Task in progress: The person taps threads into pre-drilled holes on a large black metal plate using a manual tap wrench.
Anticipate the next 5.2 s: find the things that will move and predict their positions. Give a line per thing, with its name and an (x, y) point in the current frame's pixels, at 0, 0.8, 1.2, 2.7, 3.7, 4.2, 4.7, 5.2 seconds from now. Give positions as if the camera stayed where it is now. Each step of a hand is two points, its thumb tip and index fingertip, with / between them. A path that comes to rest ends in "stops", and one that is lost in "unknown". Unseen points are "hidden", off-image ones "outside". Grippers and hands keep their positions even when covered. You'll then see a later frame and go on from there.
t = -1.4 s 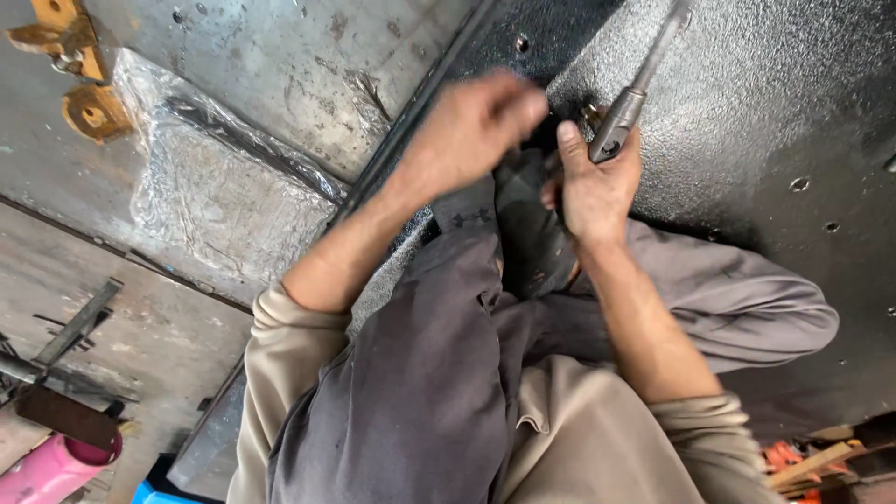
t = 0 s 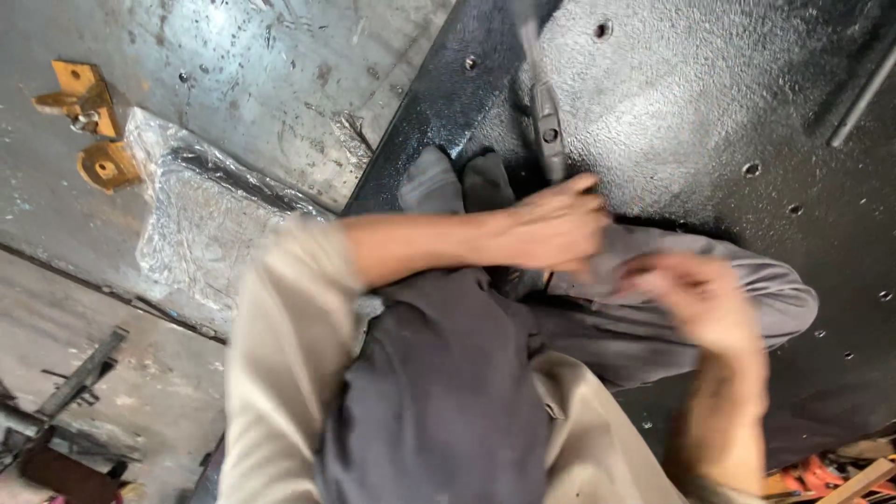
small dark steel tap wrench: (550, 134) (521, 192) (523, 191) (528, 176) (504, 174) (484, 172) (484, 183) (493, 158)
left hand: (585, 249)/(577, 233) (614, 301)/(584, 270) (443, 109)/(437, 100) (429, 254)/(435, 233) (501, 308)/(540, 309) (386, 191)/(376, 182) (564, 81)/(561, 81) (545, 285)/(523, 272)
right hand: (640, 275)/(632, 270) (762, 201)/(869, 167) (760, 209)/(866, 181) (753, 197)/(847, 171) (740, 178)/(835, 144) (731, 175)/(826, 145) (721, 177)/(809, 145) (719, 167)/(800, 140)

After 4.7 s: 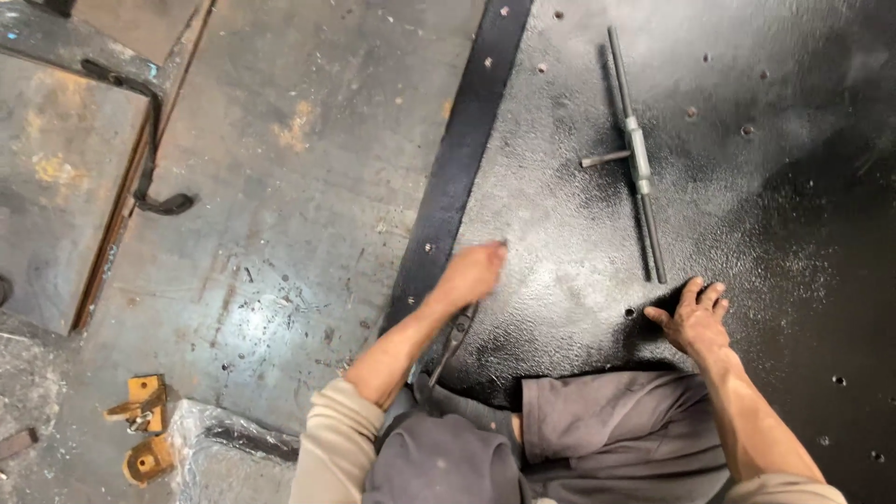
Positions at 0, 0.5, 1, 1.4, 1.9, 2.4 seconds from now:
small dark steel tap wrench: (461, 326) (466, 308) (463, 310) (457, 323) (462, 312) (474, 289)
left hand: (503, 251)/(503, 251) (526, 409)/(506, 400) (490, 215)/(492, 213) (431, 387)/(433, 379) (444, 273)/(423, 278) (524, 323)/(524, 294)

